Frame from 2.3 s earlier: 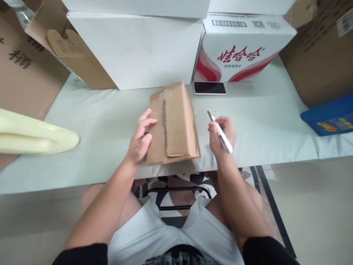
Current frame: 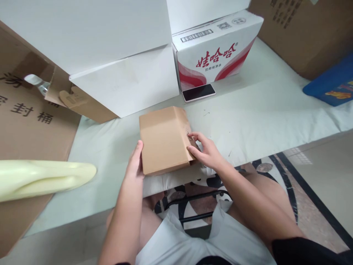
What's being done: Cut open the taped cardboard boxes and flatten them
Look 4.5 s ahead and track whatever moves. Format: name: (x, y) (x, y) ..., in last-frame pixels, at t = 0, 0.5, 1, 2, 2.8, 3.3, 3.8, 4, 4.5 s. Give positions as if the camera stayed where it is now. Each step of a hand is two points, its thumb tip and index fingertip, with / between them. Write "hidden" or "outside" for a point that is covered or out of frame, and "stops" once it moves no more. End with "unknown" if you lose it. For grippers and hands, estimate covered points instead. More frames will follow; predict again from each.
right hand: (188, 147)/(187, 137) (188, 147)/(186, 139) (189, 147)/(186, 139) (189, 146)/(185, 140) (189, 147)/(184, 144) (190, 152)/(187, 153) stops

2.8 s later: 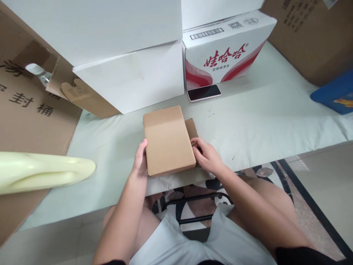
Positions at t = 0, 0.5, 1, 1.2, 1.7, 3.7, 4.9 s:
small brown cardboard box: (169, 141) (171, 141) (171, 142) (171, 142) (171, 142) (185, 133) (184, 126)
left hand: (147, 138)/(159, 140) (149, 139)/(159, 141) (148, 140)/(160, 141) (148, 139)/(161, 141) (148, 140)/(162, 141) (164, 165)/(159, 152) (159, 148)/(154, 145)
right hand: (193, 148)/(188, 144) (193, 152)/(190, 154) (192, 153)/(189, 155) (192, 153)/(189, 156) (193, 154)/(189, 155) (205, 144)/(204, 145) (205, 141)/(205, 151)

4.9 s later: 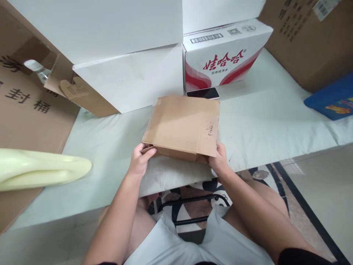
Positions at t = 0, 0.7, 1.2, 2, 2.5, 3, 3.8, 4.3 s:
small brown cardboard box: (182, 127) (182, 128) (183, 127) (184, 126) (185, 126) (186, 125) (185, 126) (176, 120)
left hand: (157, 148)/(152, 146) (157, 148)/(153, 145) (157, 147)/(152, 147) (158, 147)/(153, 148) (157, 146)/(154, 147) (157, 145)/(151, 149) (156, 145)/(150, 149) (148, 142)/(142, 150)
right hand: (202, 143)/(202, 152) (202, 142)/(201, 151) (204, 142)/(199, 149) (204, 141)/(201, 150) (204, 140)/(198, 145) unknown

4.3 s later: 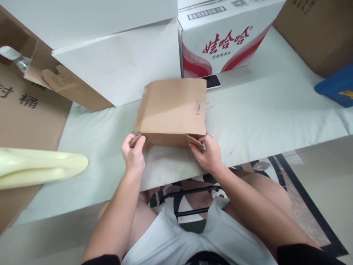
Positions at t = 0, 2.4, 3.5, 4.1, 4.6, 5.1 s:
small brown cardboard box: (173, 112) (164, 146) (165, 130) outside (293, 33) (293, 33)
right hand: (191, 144)/(196, 146) (213, 132)/(203, 139) (221, 119)/(223, 114) (314, 117)/(319, 122) (309, 69)/(326, 57) unknown

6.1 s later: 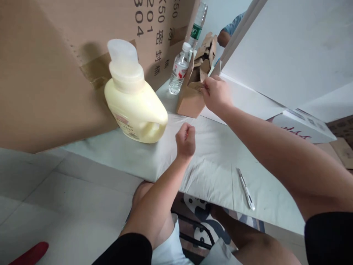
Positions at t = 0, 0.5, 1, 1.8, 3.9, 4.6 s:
brown cardboard box with clear tape: (194, 96) (229, 151) (245, 170) (250, 163) (242, 156) (244, 160)
left hand: (193, 126)/(191, 135) (187, 124)/(189, 125) (232, 140)/(225, 144) (231, 144)/(219, 150) (220, 154)/(213, 157) (232, 159)/(233, 143)
right hand: (203, 90)/(201, 91) (282, 170)/(277, 165) (280, 201)/(271, 199) (279, 188)/(287, 166) (271, 179)/(264, 163) (264, 198)/(256, 172)

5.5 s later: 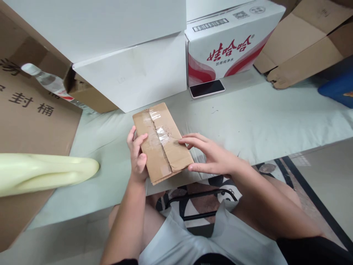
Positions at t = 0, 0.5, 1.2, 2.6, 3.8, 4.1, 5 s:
brown cardboard box with clear tape: (162, 143) (163, 143) (162, 142) (162, 142) (162, 142) (162, 142) (159, 128)
left hand: (142, 155)/(146, 137) (142, 155)/(147, 136) (142, 155)/(147, 137) (142, 154)/(147, 137) (141, 155)/(147, 137) (141, 155)/(147, 137) (143, 137)/(141, 134)
right hand: (186, 172)/(175, 144) (187, 172)/(176, 143) (187, 172)/(176, 144) (186, 173)/(177, 144) (185, 173)/(177, 144) (185, 173)/(177, 144) (188, 153)/(186, 129)

